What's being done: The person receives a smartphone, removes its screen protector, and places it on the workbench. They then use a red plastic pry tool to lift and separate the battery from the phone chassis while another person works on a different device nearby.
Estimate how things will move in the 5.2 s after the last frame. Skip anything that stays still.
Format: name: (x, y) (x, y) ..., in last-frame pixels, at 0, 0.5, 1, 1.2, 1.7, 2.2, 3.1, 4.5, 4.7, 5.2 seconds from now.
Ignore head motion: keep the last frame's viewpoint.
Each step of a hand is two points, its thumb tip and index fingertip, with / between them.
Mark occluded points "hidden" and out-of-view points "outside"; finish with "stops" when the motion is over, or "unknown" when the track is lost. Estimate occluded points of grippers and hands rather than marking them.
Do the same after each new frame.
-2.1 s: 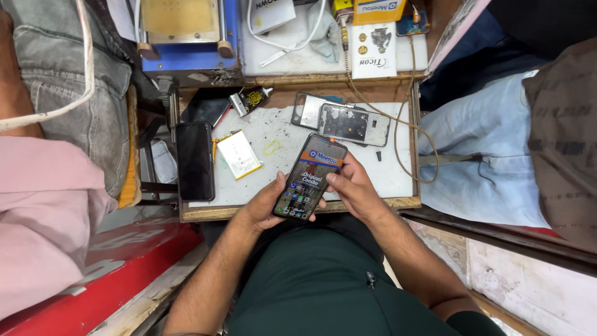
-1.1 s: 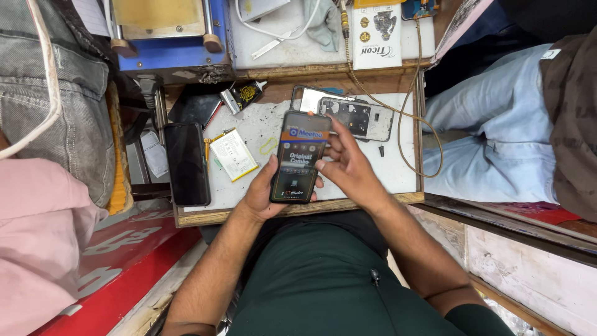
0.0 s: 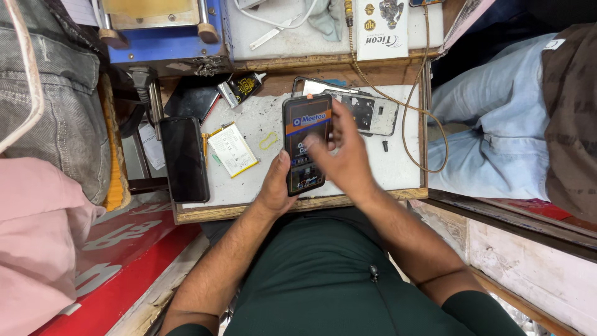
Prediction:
smartphone with open back: (307, 145) (316, 153) (281, 137) (278, 141) (301, 161) (282, 149) (303, 152) (315, 153) (324, 153) (322, 166)
printed clear screen film: (307, 145) (316, 153) (281, 137) (278, 141) (301, 161) (282, 149) (303, 152) (315, 153) (324, 153) (322, 166)
left hand: (281, 151)/(317, 139) (289, 160)/(323, 144) (257, 147)/(307, 127) (253, 154)/(302, 129) (273, 177)/(314, 154) (248, 158)/(302, 135) (268, 156)/(320, 142) (298, 154)/(317, 145) (299, 154)/(300, 140) (314, 124)/(308, 111)
right hand: (313, 141)/(332, 103) (322, 130)/(360, 82) (299, 171)/(342, 113) (298, 173)/(344, 115) (307, 158)/(367, 88) (332, 174)/(355, 121) (328, 176)/(340, 114) (338, 165)/(319, 134) (335, 186)/(327, 130) (354, 158)/(311, 148)

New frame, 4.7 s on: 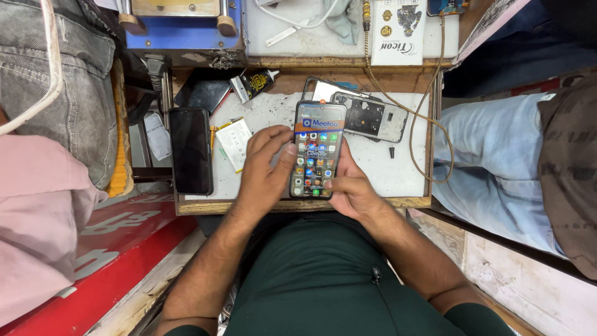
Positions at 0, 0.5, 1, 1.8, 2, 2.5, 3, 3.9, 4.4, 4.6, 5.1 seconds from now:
smartphone with open back: (317, 150) (314, 163) (320, 160) (330, 144) (323, 147) (329, 148) (352, 124) (341, 131) (340, 131) (338, 131) (343, 126)
printed clear screen film: (317, 150) (314, 163) (320, 160) (330, 143) (323, 143) (329, 143) (343, 163) (337, 154) (336, 151) (335, 149) (339, 155)
left hand: (292, 150)/(294, 136) (308, 120)/(303, 107) (319, 117)/(317, 100) (308, 122)/(296, 87) (311, 105)/(309, 87) (322, 119)/(324, 109) (329, 204)/(334, 195) (328, 177)/(325, 170) (327, 172)/(323, 165) (328, 169)/(324, 160) (336, 184)/(332, 176)
right hand: (325, 184)/(322, 128) (346, 157)/(305, 145) (341, 157)/(302, 155) (357, 134)/(314, 133) (341, 155)/(311, 136) (363, 142)/(319, 140) (397, 122)/(335, 113) (387, 132)/(325, 126) (385, 130)/(327, 123) (383, 129)/(325, 123) (387, 125)/(328, 117)

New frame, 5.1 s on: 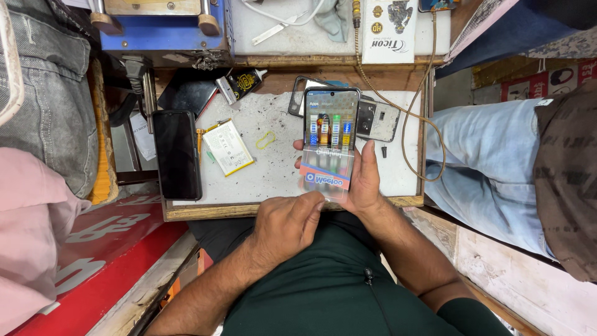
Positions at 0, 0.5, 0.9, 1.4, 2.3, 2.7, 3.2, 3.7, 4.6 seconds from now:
smartphone with open back: (329, 140) (327, 139) (331, 136) (331, 137) (319, 149) (325, 148) (327, 153) (330, 148) (326, 151)
printed clear screen film: (326, 174) (316, 157) (324, 168) (326, 169) (315, 160) (323, 175) (326, 172) (330, 174) (326, 151)
left hand: (322, 204)/(318, 197) (305, 179)/(300, 171) (316, 193)/(313, 187) (319, 197)/(316, 190) (309, 178)/(305, 172) (315, 201)/(313, 195) (316, 191)/(311, 187) (326, 202)/(324, 194) (306, 184)/(298, 164)
right hand: (375, 140)/(313, 130) (371, 138)/(309, 133) (374, 133)/(316, 125) (375, 135)/(316, 126) (366, 147)/(307, 141) (374, 147)/(310, 141) (373, 152)/(316, 145) (377, 148)/(316, 137) (372, 151)/(313, 142)

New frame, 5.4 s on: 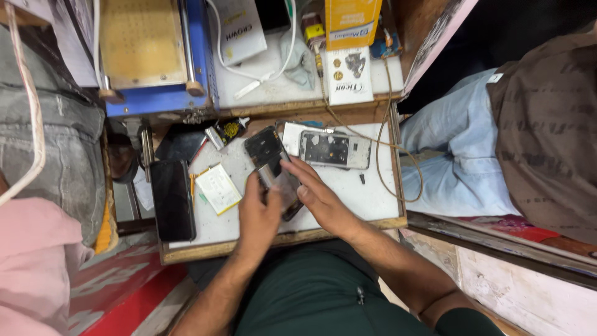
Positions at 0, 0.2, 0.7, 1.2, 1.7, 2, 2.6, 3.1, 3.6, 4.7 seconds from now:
smartphone with open back: (274, 173) (263, 178) (229, 214) (291, 203) (293, 194) (293, 197) (288, 202) stops
yellow Meetoo box: (352, 23) (352, 23) (326, 97) (303, 208) (296, 197) (296, 199) (289, 200) stops
silver phone frame with black panel: (335, 150) (335, 150) (335, 150) (335, 150) (335, 150) (335, 150) (335, 150) (335, 150) (335, 150) (325, 171)
dark phone panel with silver plate: (295, 138) (295, 138) (295, 138) (295, 138) (295, 138) (295, 138) (295, 138) (295, 138) (295, 138) (290, 156)
left hand: (278, 187)/(271, 169) (256, 189)/(258, 170) (223, 231)/(219, 203) (283, 211)/(291, 195) (284, 225)/(290, 184) (283, 225)/(284, 188) (251, 216)/(247, 195) (267, 222)/(256, 198) (242, 201)/(243, 187) (281, 182)/(275, 151)
right hand: (302, 189)/(287, 163) (331, 122)/(331, 98) (356, 101)/(360, 97) (329, 195)/(327, 181) (317, 218)/(319, 184) (320, 215)/(320, 188) (316, 213)/(319, 191) (307, 211)/(313, 188) (316, 213)/(319, 196) (331, 196)/(324, 164)

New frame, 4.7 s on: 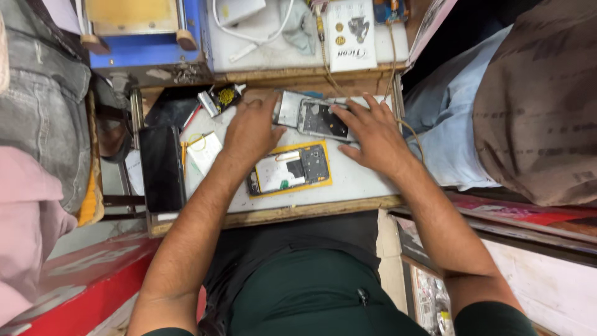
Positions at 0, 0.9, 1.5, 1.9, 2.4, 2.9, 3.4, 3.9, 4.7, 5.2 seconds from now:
silver phone frame with black panel: (334, 120) (357, 113) stops
dark phone panel with silver plate: (292, 110) (321, 100) stops
left hand: (283, 132)/(276, 93) (285, 181)/(287, 131) (277, 204)/(275, 161) (242, 179)/(229, 148) (187, 156)/(181, 146) (161, 148)/(151, 140) (185, 153)/(179, 131) (186, 155)/(181, 134) (193, 151)/(193, 136) (200, 158)/(199, 148)
right hand: (342, 149)/(335, 107) (322, 164)/(315, 124) (313, 206)/(305, 157) (336, 179)/(336, 144) (367, 153)/(366, 144) (319, 180)/(320, 156) (317, 178)/(319, 153) (320, 176)/(321, 153) (322, 172)/(323, 152) (326, 176)/(325, 157)

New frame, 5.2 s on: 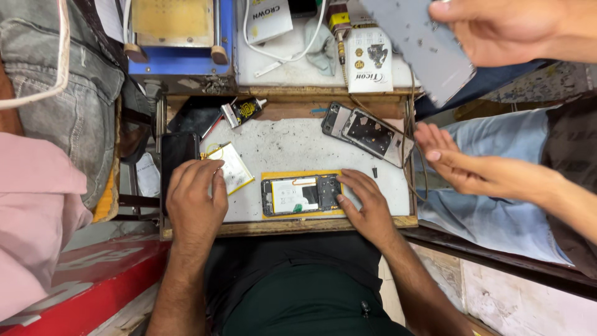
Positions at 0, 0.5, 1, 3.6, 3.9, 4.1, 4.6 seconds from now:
gray phone back cover: (422, 42) (356, 105) (333, 126) (287, 146) stops
red tool with white tip: hidden hidden hidden hidden outside (256, 211) (256, 191)
left hand: (218, 172)/(219, 161) (301, 75)/(308, 74) (289, 114)/(292, 104) (246, 179)/(243, 171) (261, 194)/(259, 173) (273, 207)/(280, 195) (265, 194)/(255, 177)
right hand: (339, 198)/(339, 179) (406, 150)/(403, 133) (375, 144)/(372, 132) unknown

